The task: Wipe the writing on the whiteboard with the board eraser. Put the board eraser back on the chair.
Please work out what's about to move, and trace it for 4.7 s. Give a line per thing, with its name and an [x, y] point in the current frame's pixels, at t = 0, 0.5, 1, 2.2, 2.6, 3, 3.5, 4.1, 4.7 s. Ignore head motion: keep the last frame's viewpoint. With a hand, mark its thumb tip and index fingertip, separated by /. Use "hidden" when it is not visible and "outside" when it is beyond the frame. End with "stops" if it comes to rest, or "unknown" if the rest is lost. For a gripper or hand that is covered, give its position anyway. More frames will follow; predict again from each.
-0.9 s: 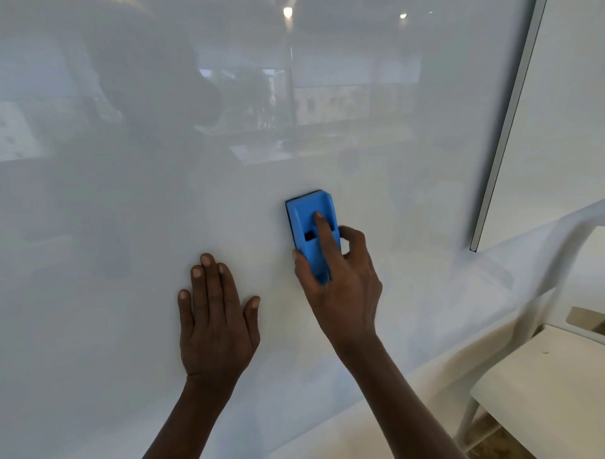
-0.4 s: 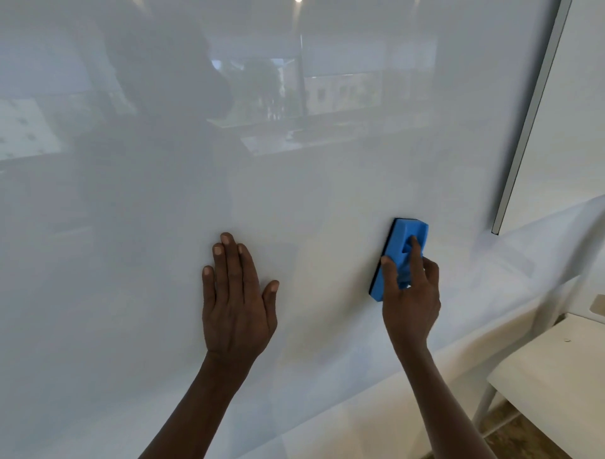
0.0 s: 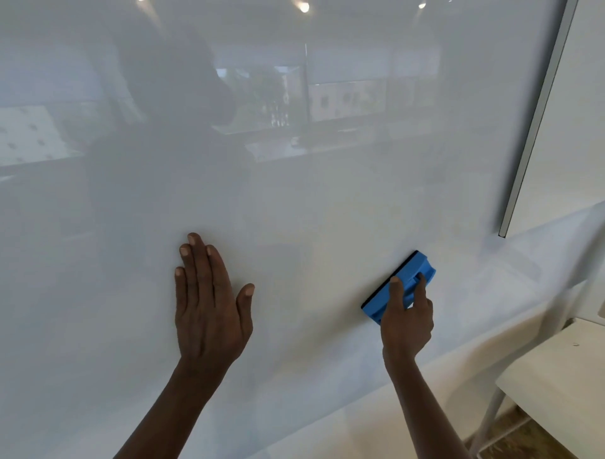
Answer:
blue board eraser: [399, 288] [330, 247] [201, 220] [330, 133] [296, 185] [302, 240] [398, 270] [544, 290] [584, 337]
left hand: [241, 277]/[198, 242] [182, 274]/[131, 240] [150, 273]/[79, 241] [143, 262]/[63, 228] [121, 247]/[20, 197] [99, 297]/[3, 240] [263, 322]/[198, 273] [485, 312]/[437, 281] [549, 344]/[506, 320]
right hand: [401, 280]/[423, 275] [319, 241]/[350, 225] [179, 240]/[208, 194] [315, 160]/[340, 108] [273, 213]/[307, 171] [279, 267]/[316, 227] [381, 292]/[412, 260] [537, 307]/[550, 285] [584, 352]/[591, 338]

